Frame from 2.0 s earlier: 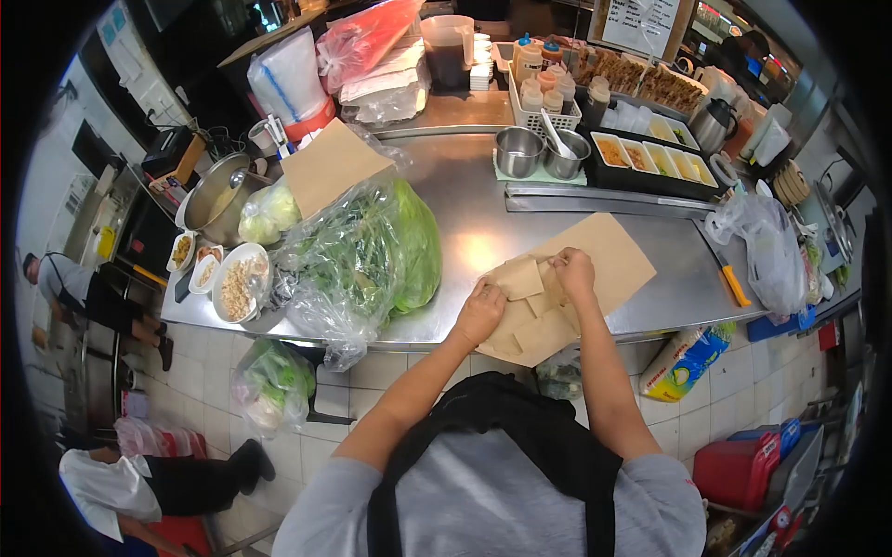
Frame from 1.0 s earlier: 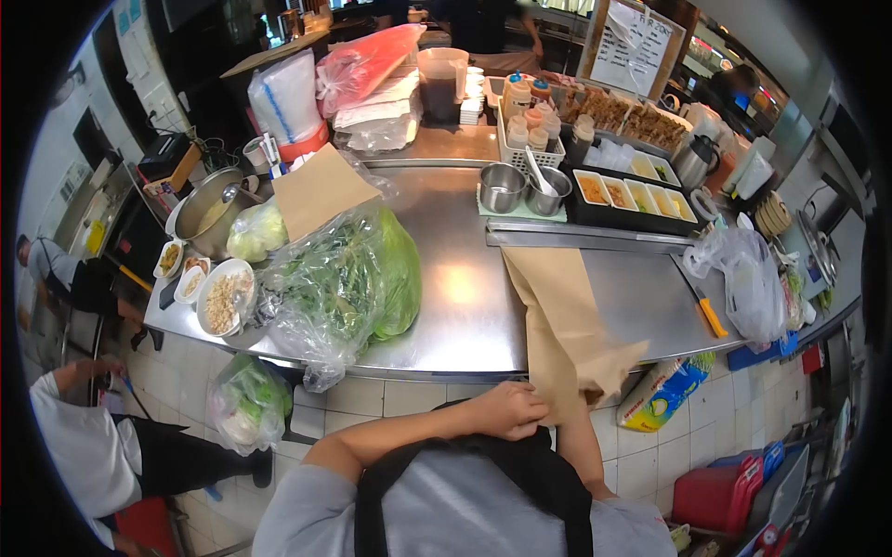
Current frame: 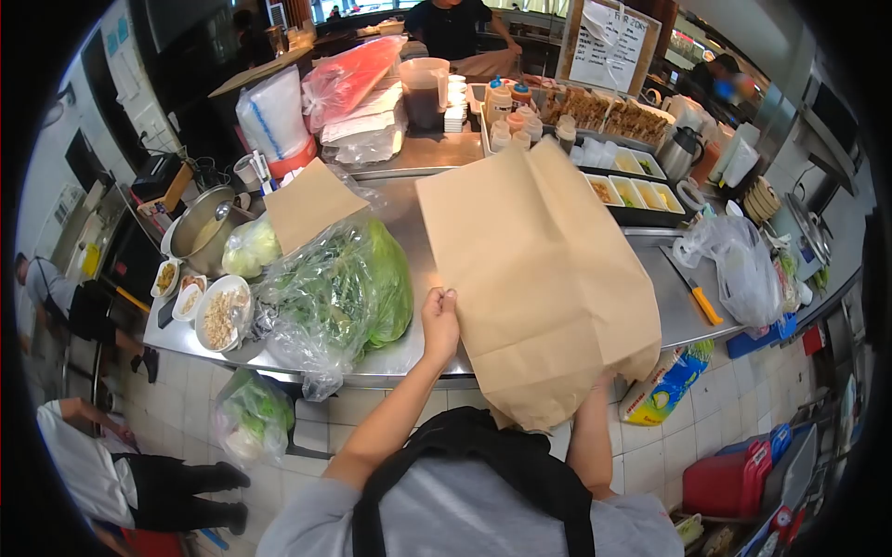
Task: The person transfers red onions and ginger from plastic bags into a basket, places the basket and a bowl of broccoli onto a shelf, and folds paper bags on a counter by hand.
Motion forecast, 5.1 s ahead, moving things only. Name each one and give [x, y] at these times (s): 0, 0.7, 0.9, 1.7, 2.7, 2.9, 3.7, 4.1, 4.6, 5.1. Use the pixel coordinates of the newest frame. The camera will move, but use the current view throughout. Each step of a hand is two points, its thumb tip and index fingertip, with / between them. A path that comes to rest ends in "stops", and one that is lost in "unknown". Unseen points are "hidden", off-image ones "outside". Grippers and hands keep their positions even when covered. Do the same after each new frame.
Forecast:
large brown paper bag: [537, 278] [516, 313] [517, 318] [520, 316] [527, 303] [516, 300] [519, 311] stops
left hand: [450, 290]/[457, 295] [458, 293]/[449, 267] [472, 307]/[464, 283] [475, 311]/[455, 290] [523, 317]/[508, 292] [521, 317]/[506, 290] [514, 327]/[499, 298] [516, 328]/[501, 298] unknown

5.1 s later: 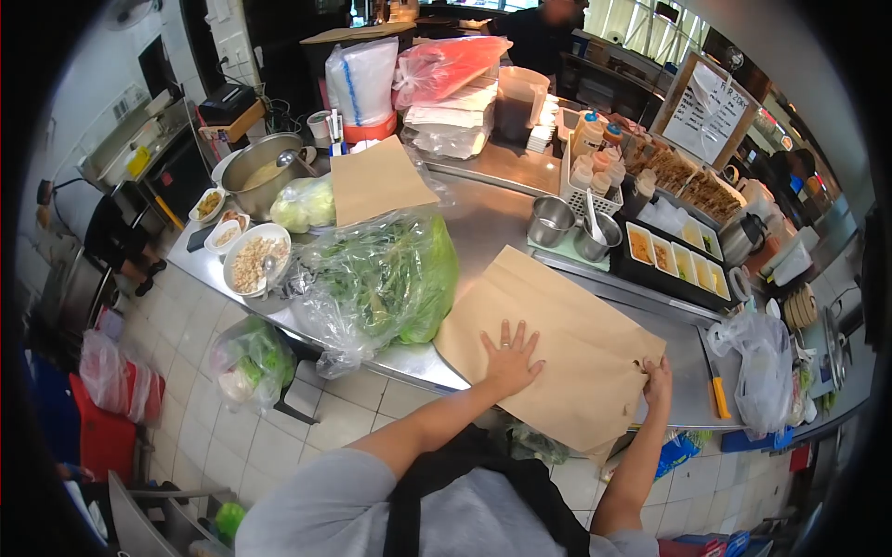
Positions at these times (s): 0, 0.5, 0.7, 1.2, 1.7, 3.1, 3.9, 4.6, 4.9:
large brown paper bag: [552, 351] [555, 351] [556, 351] [564, 352] [546, 346] [552, 334] [549, 335] [578, 336] [577, 347]
right hand: [646, 359]/[653, 347] [650, 361]/[668, 352] [557, 362]/[566, 341] [598, 331]/[613, 319] [629, 334]/[643, 327] [605, 396]/[620, 378] [622, 391]/[640, 381] [622, 406]/[629, 401] [615, 402]/[625, 403]

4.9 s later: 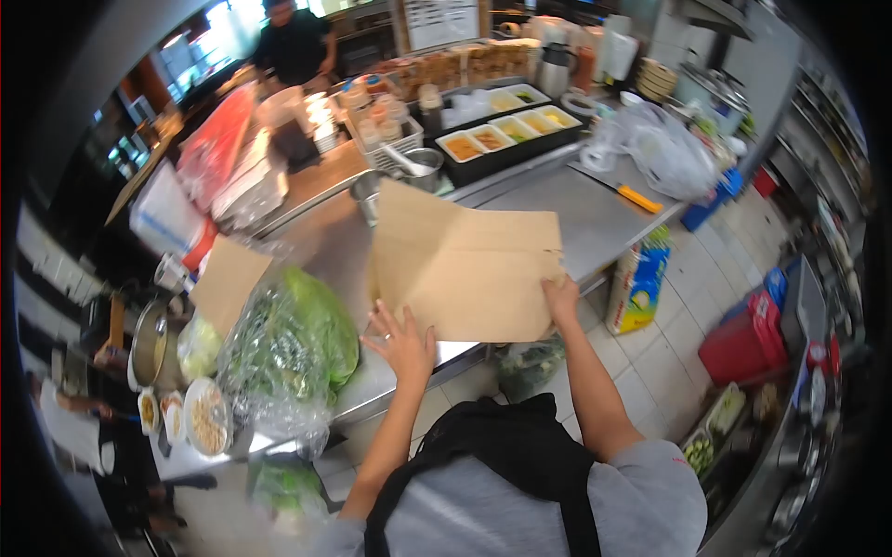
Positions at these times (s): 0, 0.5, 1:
large brown paper bag: [467, 269] [465, 277] [488, 274]
left hand: [429, 331]/[407, 305] [423, 337]/[393, 313] [499, 299]/[469, 285]
right hand: [543, 280]/[554, 273] [583, 364]/[591, 358] [632, 398]/[632, 396]

